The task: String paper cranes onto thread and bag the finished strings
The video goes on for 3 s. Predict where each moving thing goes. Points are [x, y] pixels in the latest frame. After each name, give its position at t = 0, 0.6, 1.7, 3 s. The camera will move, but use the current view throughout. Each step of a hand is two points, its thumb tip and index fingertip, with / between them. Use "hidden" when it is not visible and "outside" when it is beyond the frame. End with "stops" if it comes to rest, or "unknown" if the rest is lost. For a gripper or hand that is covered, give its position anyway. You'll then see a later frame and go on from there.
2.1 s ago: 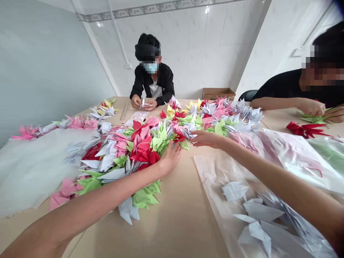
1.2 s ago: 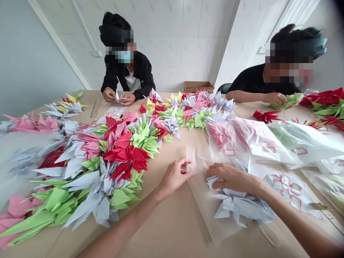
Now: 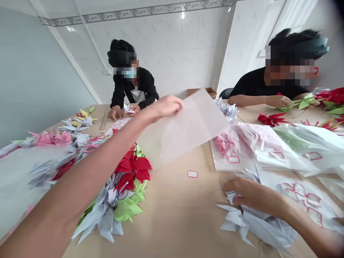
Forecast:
translucent plastic bag: [183, 129] [206, 144] stops
string of pale grey paper cranes: [263, 219] [263, 219] [195, 189] [195, 186]
string of pale grey paper cranes: [236, 217] [236, 217] [164, 189] [149, 180]
left hand: [177, 109]/[181, 114] [232, 178]/[227, 170] [153, 168]/[153, 152] [171, 205]/[170, 197]
right hand: [237, 199]/[227, 198] [251, 173]/[238, 171] [213, 190]/[200, 177] [191, 212]/[192, 221]

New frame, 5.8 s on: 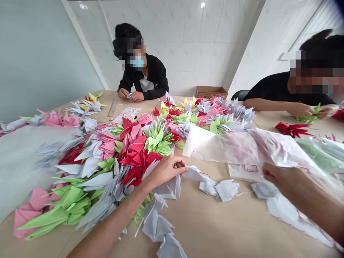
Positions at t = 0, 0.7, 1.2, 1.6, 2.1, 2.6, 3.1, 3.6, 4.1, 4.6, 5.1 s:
string of pale grey paper cranes: [220, 188] [210, 178] [213, 175] [213, 172] [211, 171] [210, 172] [209, 173] [205, 174] [202, 175] stops
left hand: [189, 170]/[186, 171] [190, 180]/[192, 163] [187, 171]/[187, 170] [187, 170]/[188, 170] [182, 169]/[184, 167] [184, 167]/[183, 166] [183, 167]/[183, 166] [184, 169]/[184, 166] [190, 166]/[188, 163] [188, 161]/[183, 158] [187, 168]/[191, 159]
right hand: [262, 174]/[277, 182] [201, 164]/[198, 165] [206, 161]/[202, 161] [209, 158]/[202, 156] [209, 156]/[203, 147] [208, 158]/[202, 152] [212, 162]/[207, 162] [201, 164]/[201, 163] [199, 165]/[198, 170] [197, 165]/[188, 161] [197, 160]/[192, 161]

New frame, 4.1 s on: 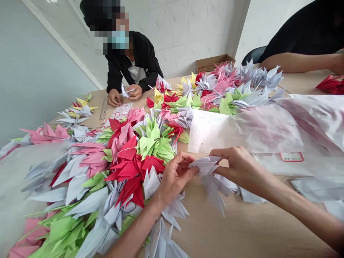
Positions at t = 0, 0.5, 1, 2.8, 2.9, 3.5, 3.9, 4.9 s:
string of pale grey paper cranes: [218, 181] [213, 181] [216, 177] [221, 174] [220, 174] [208, 169] stops
left hand: [199, 170]/[196, 165] [195, 163]/[188, 158] [195, 171]/[199, 159] [205, 179]/[207, 165] [202, 174]/[204, 170] [193, 162]/[191, 161] [197, 166]/[195, 167] [197, 166]/[193, 165]
right hand: [211, 167]/[211, 172] [209, 166]/[195, 163] [207, 159]/[201, 161] unknown

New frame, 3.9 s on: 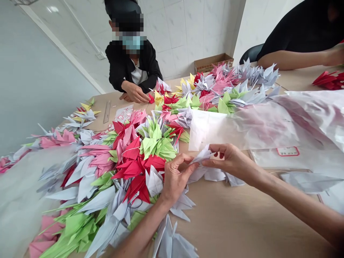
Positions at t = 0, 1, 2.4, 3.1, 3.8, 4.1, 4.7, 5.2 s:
string of pale grey paper cranes: [210, 167] [209, 167] [206, 172] [205, 174] [205, 174] [206, 174] [202, 170] [218, 173]
left hand: [198, 163]/[196, 164] [197, 163]/[194, 162] [196, 167]/[198, 163] [201, 174]/[198, 157] [201, 178]/[195, 151] [210, 182]/[201, 152] [203, 169]/[195, 147] [205, 176]/[207, 169]
right hand: [202, 162]/[206, 165] [212, 175]/[206, 158] [205, 174]/[205, 156] [211, 160]/[208, 158] [215, 160]/[212, 161] [213, 161]/[209, 160] [219, 184]/[216, 176] [220, 168]/[226, 171]

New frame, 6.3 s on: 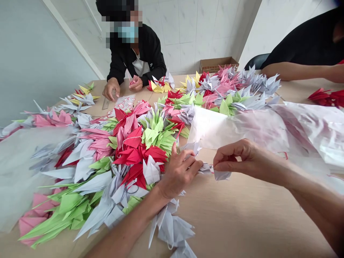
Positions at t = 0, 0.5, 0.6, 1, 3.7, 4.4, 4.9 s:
string of pale grey paper cranes: [208, 167] [209, 161] [208, 162] [204, 163] [212, 189] [216, 178] [212, 176]
left hand: [198, 166]/[202, 165] [200, 168]/[197, 168] [198, 169]/[197, 167] [196, 163]/[190, 163] [189, 157]/[191, 155] [187, 170]/[186, 160] [187, 146]/[184, 157]
right hand: [215, 166]/[217, 172] [220, 158]/[211, 154] [221, 160]/[212, 151] [216, 173]/[212, 172] [306, 187]/[297, 179] [219, 168]/[219, 171] [203, 179]/[201, 158]

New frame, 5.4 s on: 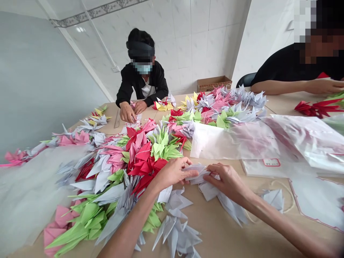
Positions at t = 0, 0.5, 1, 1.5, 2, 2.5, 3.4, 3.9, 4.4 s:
string of pale grey paper cranes: [212, 186] [212, 177] [213, 180] [209, 177] [213, 175] [225, 170] [220, 176] stops
left hand: [198, 172]/[195, 170] [196, 161]/[197, 159] [203, 174]/[194, 167] [195, 162]/[197, 161] [188, 160]/[193, 161] [193, 158]/[187, 159] [209, 168]/[203, 169] [213, 178]/[203, 176] [199, 154]/[203, 165]
right hand: [205, 175]/[207, 178] [214, 163]/[209, 166] [216, 157]/[217, 166] [213, 159]/[215, 157] [211, 170]/[208, 158] [223, 166]/[214, 162] [214, 166]/[218, 172] [214, 168]/[218, 172] [216, 161]/[218, 166]

